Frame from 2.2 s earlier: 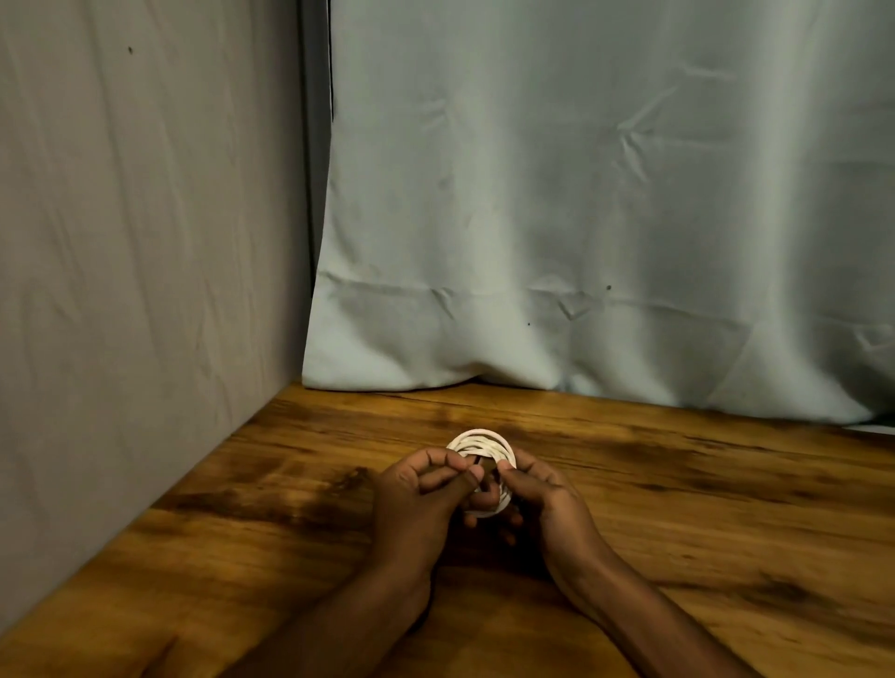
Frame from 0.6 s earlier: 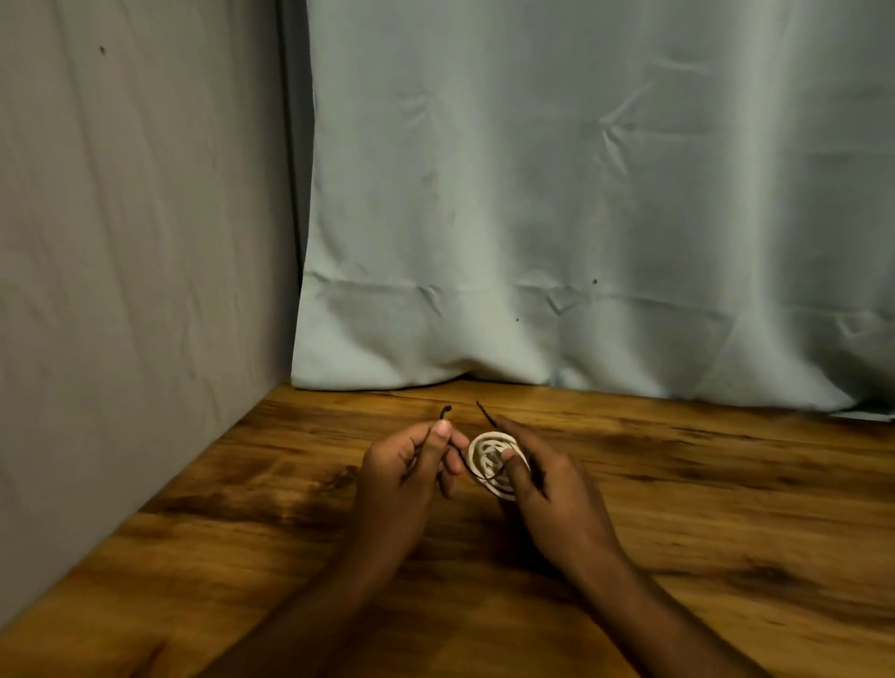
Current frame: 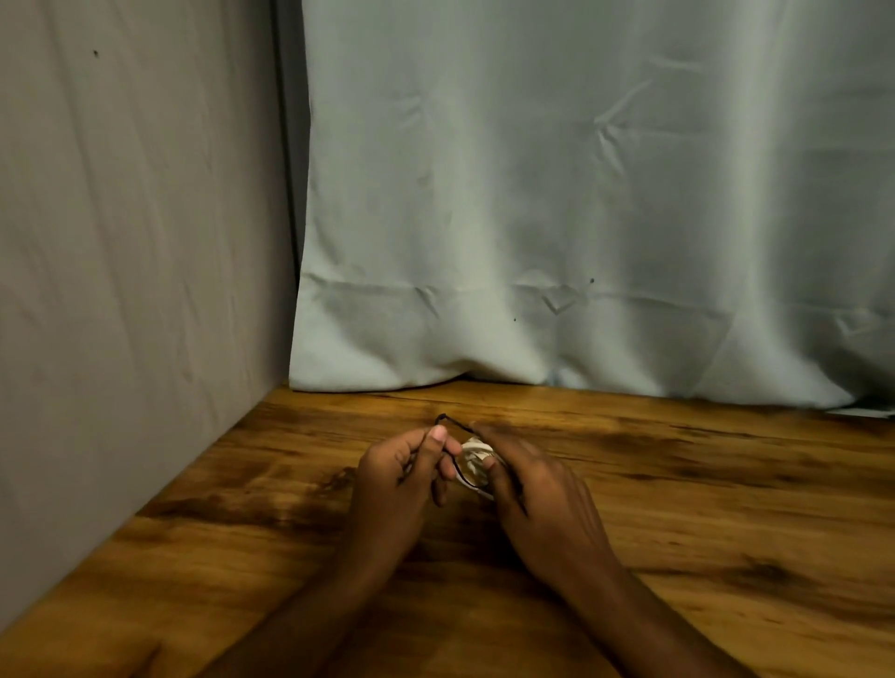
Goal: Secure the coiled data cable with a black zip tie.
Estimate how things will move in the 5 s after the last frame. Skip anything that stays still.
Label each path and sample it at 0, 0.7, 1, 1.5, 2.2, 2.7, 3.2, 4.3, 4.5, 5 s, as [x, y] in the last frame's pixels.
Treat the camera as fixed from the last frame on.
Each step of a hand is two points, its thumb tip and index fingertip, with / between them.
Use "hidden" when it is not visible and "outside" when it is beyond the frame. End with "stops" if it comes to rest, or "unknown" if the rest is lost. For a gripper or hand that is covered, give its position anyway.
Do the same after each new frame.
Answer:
coiled white data cable: [480, 468] [455, 483] [472, 501] [490, 501] [492, 498] [495, 497] [493, 497] stops
black zip tie: [456, 460] [431, 469] [447, 463] [460, 486] stops
left hand: [436, 427]/[460, 452] [426, 423]/[438, 432] [444, 436]/[458, 439] [447, 442]/[468, 455] [447, 437]/[471, 458] [445, 436]/[470, 457] [444, 436]/[469, 457] [455, 450]/[466, 457] [446, 442]/[449, 448] [445, 446]/[452, 470]
right hand: [488, 461]/[470, 419] [462, 478]/[442, 434] [464, 467]/[454, 445] [481, 477]/[480, 461] [481, 476]/[489, 463] [486, 477]/[502, 468] [484, 480]/[498, 471] [477, 476]/[496, 476] [480, 479]/[497, 474] [471, 488]/[493, 480]

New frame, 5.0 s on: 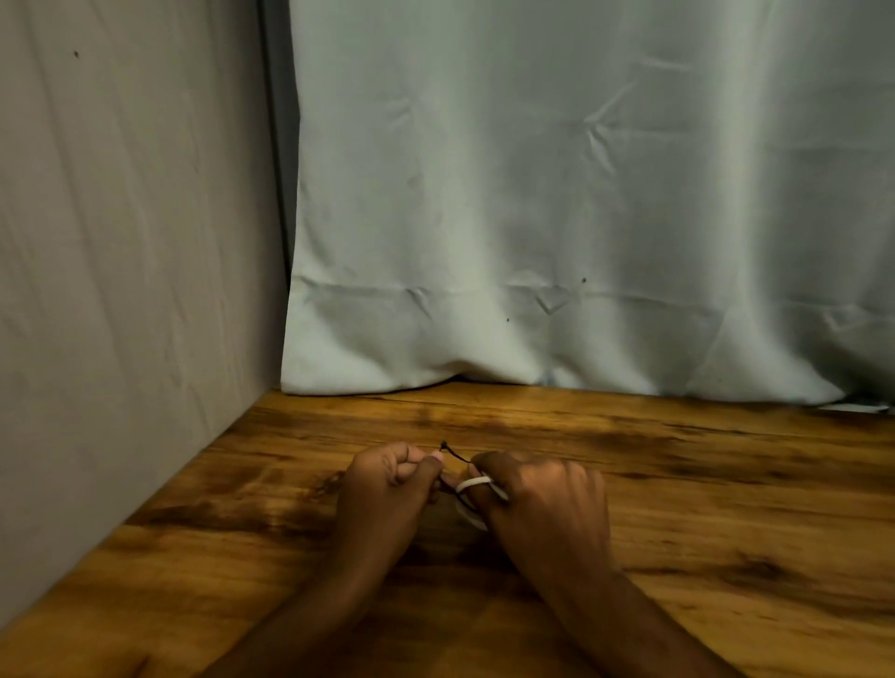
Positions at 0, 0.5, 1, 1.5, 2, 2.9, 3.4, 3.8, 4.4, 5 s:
coiled white data cable: [481, 502] [482, 503] [475, 515] [441, 559] [451, 520] [453, 482] [461, 490] [470, 507] [489, 546] [462, 494]
black zip tie: [457, 488] [460, 485] [457, 498] [377, 466] [423, 437] [444, 422] [462, 419] [518, 395] [488, 452] [460, 446]
left hand: [437, 448]/[445, 472] [460, 453]/[452, 476] [441, 443]/[445, 437] [311, 389]/[312, 384] [335, 389]/[344, 395] [456, 478]/[451, 444] [458, 448]/[450, 456] [476, 464]/[459, 479] [506, 521]/[511, 482] [454, 448]/[463, 455]
right hand: [464, 490]/[486, 481] [470, 468]/[476, 464] [461, 475]/[448, 474] [422, 503]/[412, 523] [434, 472]/[426, 504] [468, 452]/[448, 484] [470, 447]/[449, 462] [488, 432]/[490, 457] [473, 451]/[484, 476] [460, 458]/[464, 434]

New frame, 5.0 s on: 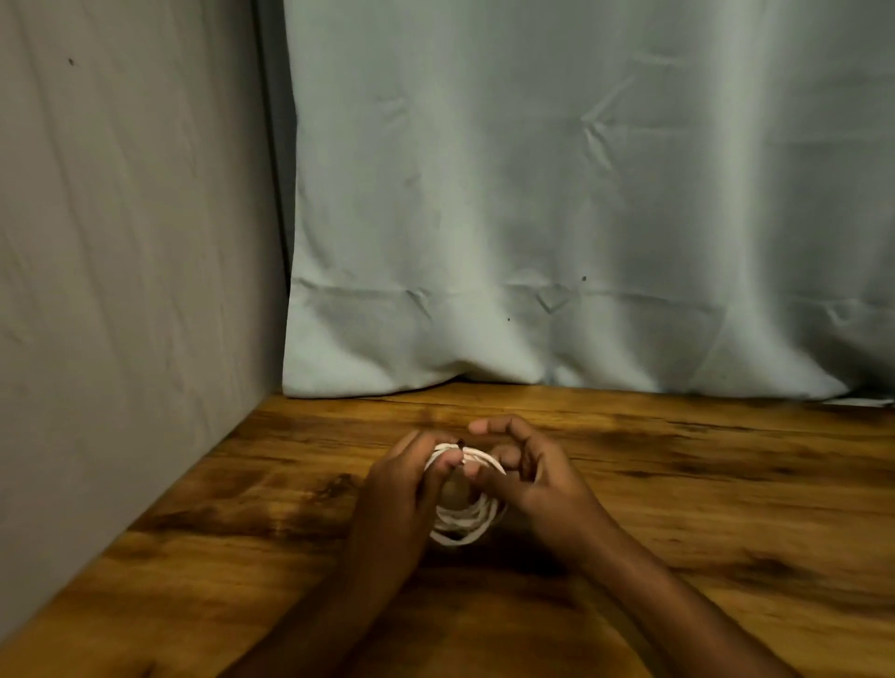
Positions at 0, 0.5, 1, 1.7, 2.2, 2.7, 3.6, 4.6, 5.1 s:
coiled white data cable: [464, 495] [471, 516] [482, 516] [478, 518] [483, 525] [463, 500] [456, 518] [477, 515] [480, 532]
black zip tie: [461, 447] [470, 476] [492, 493] [514, 422] [497, 458] [456, 456] hidden [496, 447] [498, 456]
left hand: [456, 449]/[465, 456] [470, 461]/[477, 491] [484, 484]/[494, 480] [481, 482]/[481, 477] [485, 493]/[488, 458] [460, 460]/[457, 461] [450, 458]/[473, 482] [479, 476]/[484, 466] [482, 499]/[484, 483]
right hand: [462, 459]/[466, 434] [461, 505]/[466, 467] [482, 451]/[498, 468] [483, 438]/[496, 466] [479, 462]/[475, 481] [473, 461]/[484, 430] [459, 483]/[451, 473] [479, 446]/[492, 463] [477, 459]/[494, 482]

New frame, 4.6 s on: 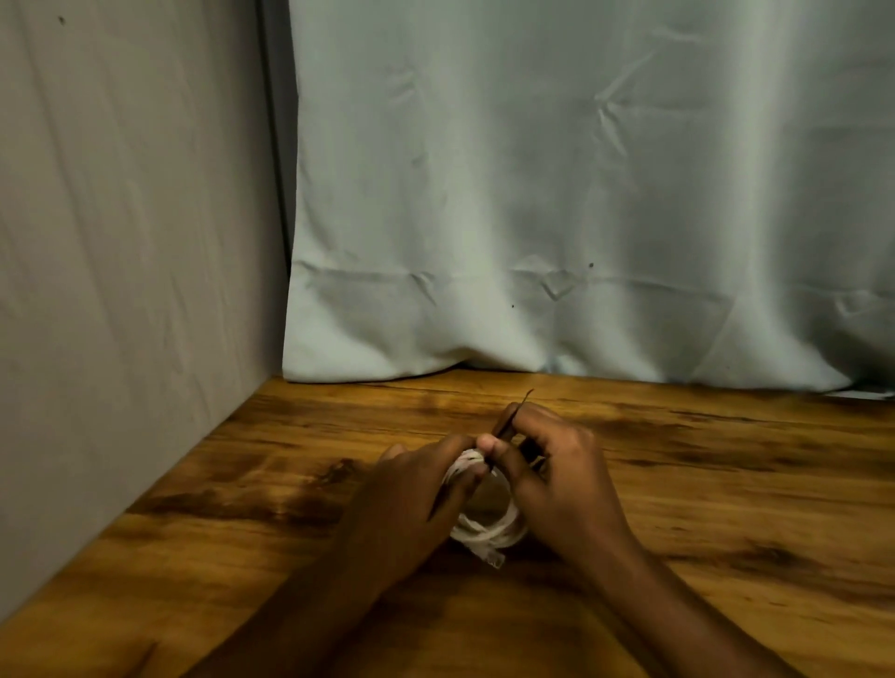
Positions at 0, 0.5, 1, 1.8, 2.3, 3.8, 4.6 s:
coiled white data cable: [484, 502] [485, 519] [493, 518] [468, 489] [463, 485] [485, 439] [494, 442]
black zip tie: [503, 433] [504, 443] [499, 473] [458, 451] [458, 447] [461, 446] [474, 452]
left hand: [487, 462]/[490, 453] [489, 486]/[490, 469] [497, 477]/[505, 447] [457, 457]/[474, 470] [457, 451]/[473, 468] [462, 447]/[478, 443] [481, 462]/[490, 454]
right hand: [486, 432]/[499, 449] [483, 445]/[500, 469] [486, 470]/[476, 475] [467, 466]/[463, 446] [465, 476]/[458, 462] [481, 445]/[474, 438] [492, 443]/[498, 446]

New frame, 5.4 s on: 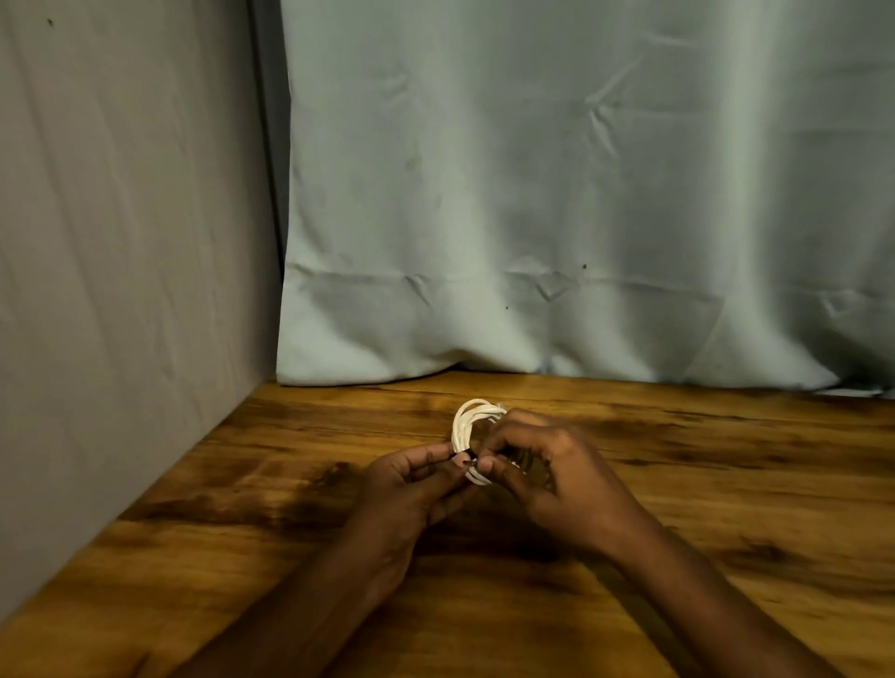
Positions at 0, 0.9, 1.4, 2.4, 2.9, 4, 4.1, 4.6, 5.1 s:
coiled white data cable: [482, 440] [485, 447] [484, 444] [486, 449] [492, 455] [501, 472] [501, 475] [493, 467] [489, 462]
right hand: [479, 464]/[477, 463] [478, 470]/[485, 482] [485, 460]/[485, 468] [480, 465]/[490, 448] [487, 468]/[500, 407] [488, 454]/[480, 435] [486, 454]/[479, 436] [482, 474]/[475, 459] [482, 476]/[482, 480]

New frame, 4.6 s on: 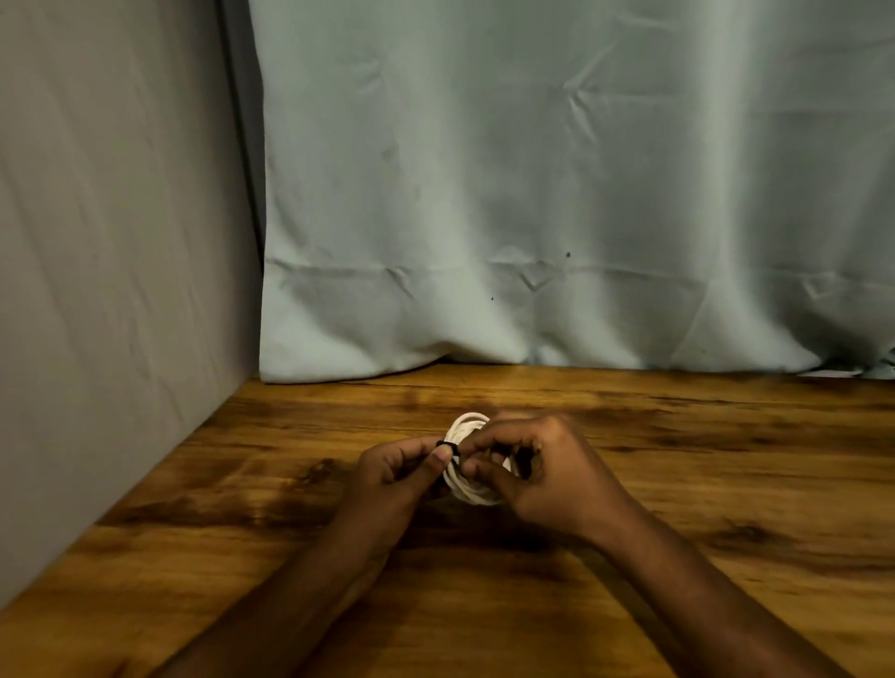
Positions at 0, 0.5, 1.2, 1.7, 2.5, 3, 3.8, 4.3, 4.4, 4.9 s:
coiled white data cable: [477, 459] [473, 453] [474, 454] [470, 445] [476, 455] [478, 458] [484, 487] [494, 489] [493, 486] [473, 478]
black zip tie: [450, 447] [451, 455] [452, 451] [447, 447] [452, 457] [454, 456] [456, 454] [477, 458] [478, 455] [462, 444]
left hand: [446, 451]/[463, 443] [453, 458]/[458, 445] [449, 459]/[463, 452] [442, 452]/[455, 446] [450, 465]/[458, 452] [446, 462]/[461, 459] [451, 460]/[470, 454] [472, 464]/[489, 459] [471, 457]/[489, 461] [453, 442]/[460, 437]
right hand: [466, 465]/[458, 451] [466, 468]/[467, 471] [458, 452]/[476, 414] [464, 454]/[468, 414] [462, 470]/[475, 419] [457, 463]/[473, 438] [457, 449]/[465, 450] [487, 425]/[492, 437] [490, 422]/[488, 436] [487, 435]/[469, 424]

